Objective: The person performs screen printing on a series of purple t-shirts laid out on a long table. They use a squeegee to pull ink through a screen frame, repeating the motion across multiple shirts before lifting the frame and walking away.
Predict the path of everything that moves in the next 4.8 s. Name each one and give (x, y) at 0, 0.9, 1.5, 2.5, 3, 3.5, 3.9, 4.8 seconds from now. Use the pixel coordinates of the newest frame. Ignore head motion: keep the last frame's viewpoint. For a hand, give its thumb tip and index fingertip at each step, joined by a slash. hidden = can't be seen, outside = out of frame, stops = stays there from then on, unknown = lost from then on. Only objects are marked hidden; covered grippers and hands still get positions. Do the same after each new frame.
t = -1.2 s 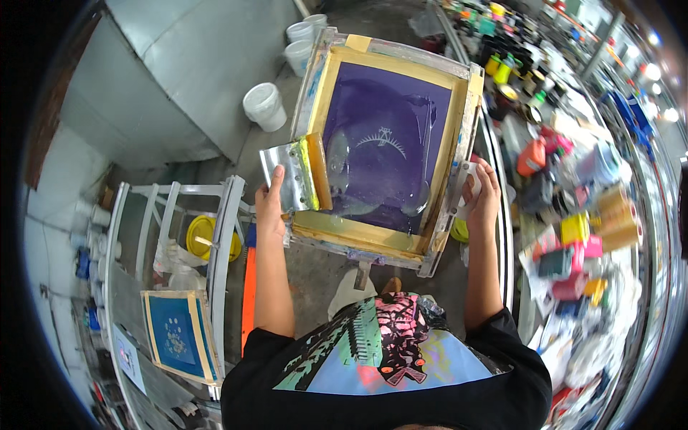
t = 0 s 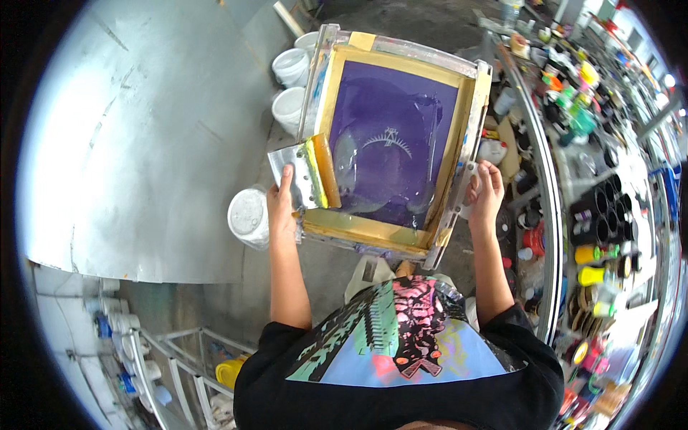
purple screen printing frame: (389, 147) (398, 95) (396, 65) (463, 37) (468, 33) (508, 35) (528, 36) (593, 81)
metal-handled squeegee: (304, 174) (337, 118) (331, 90) (413, 37) (423, 34) (464, 19) (486, 15) (552, 29)
left hand: (295, 170)/(299, 178) (327, 107)/(327, 115) (317, 77)/(323, 84) (407, 27)/(406, 38) (418, 22)/(415, 33) (462, 8)/(460, 18) (484, 2)/(482, 9) (557, 16)/(549, 19)
right hand: (486, 167)/(484, 166) (458, 105)/(456, 107) (445, 60)/(444, 60) (505, 55)/(504, 55) (512, 52)/(510, 52) (539, 65)/(539, 65) (550, 59)/(549, 61) (609, 121)/(607, 121)

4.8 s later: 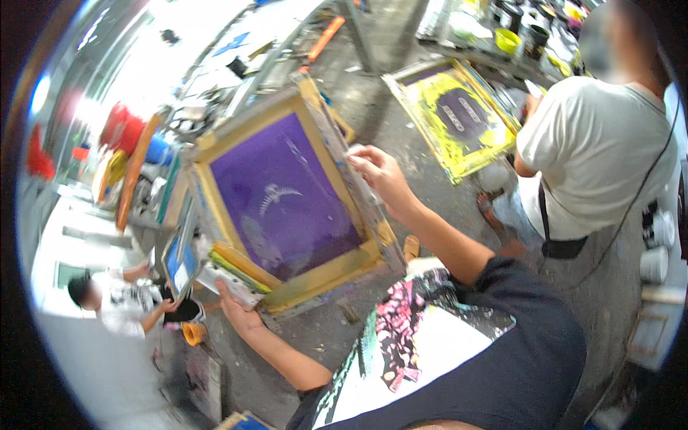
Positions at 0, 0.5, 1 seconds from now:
purple screen printing frame: (284, 199) (302, 135) (406, 62)
metal-handled squeegee: (237, 275) (235, 202) (318, 81)
left hand: (214, 285)/(220, 278) (213, 206)/(219, 200) (298, 71)/(310, 77)
right hand: (352, 161)/(349, 159) (370, 112)/(367, 111) (487, 90)/(486, 87)

